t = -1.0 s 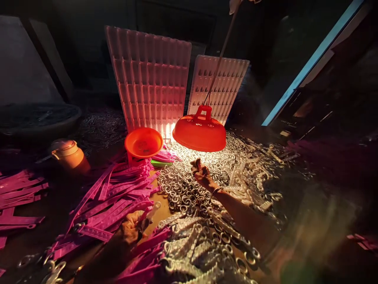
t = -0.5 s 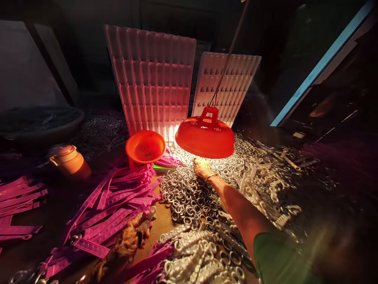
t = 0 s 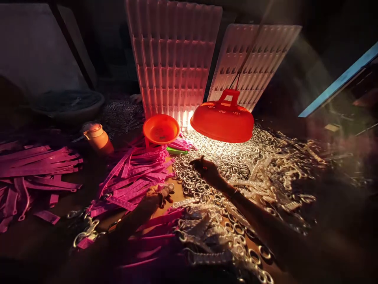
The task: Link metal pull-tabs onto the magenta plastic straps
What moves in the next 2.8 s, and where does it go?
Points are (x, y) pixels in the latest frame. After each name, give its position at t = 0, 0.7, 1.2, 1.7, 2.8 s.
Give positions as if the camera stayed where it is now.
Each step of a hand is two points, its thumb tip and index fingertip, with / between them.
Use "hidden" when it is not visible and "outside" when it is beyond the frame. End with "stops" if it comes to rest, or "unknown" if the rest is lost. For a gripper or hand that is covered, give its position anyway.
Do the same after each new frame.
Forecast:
metal pull-tab: (194, 163) (174, 180) (168, 193) (185, 191) (170, 183)
right hand: (197, 163)/(191, 163) (173, 186)/(168, 183) (172, 194)/(170, 193) (178, 161)/(180, 162) (168, 179)/(170, 182)

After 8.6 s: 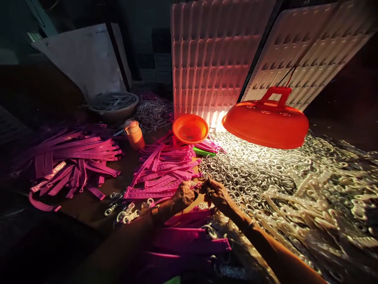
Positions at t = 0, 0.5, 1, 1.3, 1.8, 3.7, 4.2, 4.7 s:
magenta plastic strap: (189, 197) (181, 208) (186, 200) (188, 199) (190, 199) hidden hidden hidden
metal pull-tab: (202, 184) (196, 184) (216, 185) (200, 176) (200, 182) hidden hidden hidden
left hand: (205, 189)/(203, 194) (197, 185)/(196, 193) (194, 174)/(192, 182) (197, 176)/(192, 182) (203, 186)/(197, 193) unknown
right hand: (205, 192)/(203, 190) (200, 186)/(199, 189) (205, 166)/(208, 167) (202, 176)/(203, 177) (200, 184)/(203, 183) (224, 266)/(221, 248) (273, 227)/(261, 216) (276, 226)/(263, 214)

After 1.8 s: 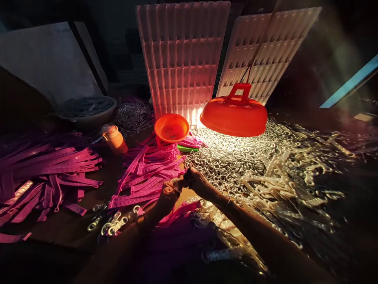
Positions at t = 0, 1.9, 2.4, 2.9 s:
right hand: (184, 180)/(187, 179) (206, 251)/(204, 235) (250, 207)/(241, 199) (253, 205)/(242, 197)

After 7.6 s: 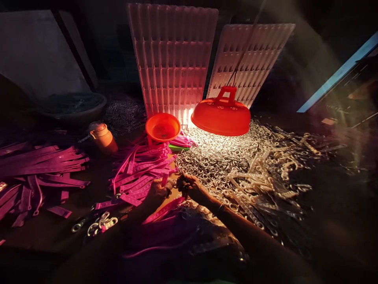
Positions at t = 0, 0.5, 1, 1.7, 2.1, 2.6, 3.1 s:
magenta plastic strap: (165, 181) (168, 178) (164, 178) (171, 176) (171, 175) (169, 181) (167, 184)
metal pull-tab: (179, 179) (178, 176) (189, 172) (178, 174) (176, 175) (175, 179) (174, 183)
left hand: (177, 182)/(175, 186) (177, 177)/(176, 183) (171, 172)/(171, 179) (172, 176)/(168, 182) (171, 178)/(165, 184) (174, 181)/(168, 188) (167, 193)/(176, 196)
right hand: (180, 185)/(178, 186) (181, 185)/(179, 182) (188, 146)/(188, 151) (178, 174)/(178, 175) (179, 183)/(180, 179) (176, 181)/(179, 181) (174, 181)/(176, 183)

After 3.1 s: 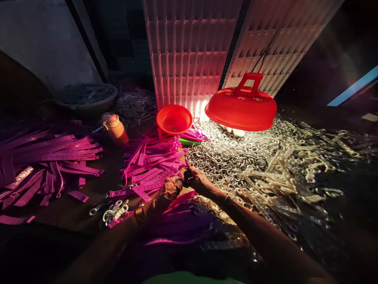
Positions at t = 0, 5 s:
right hand: (185, 175)/(188, 177) (224, 137)/(224, 142)

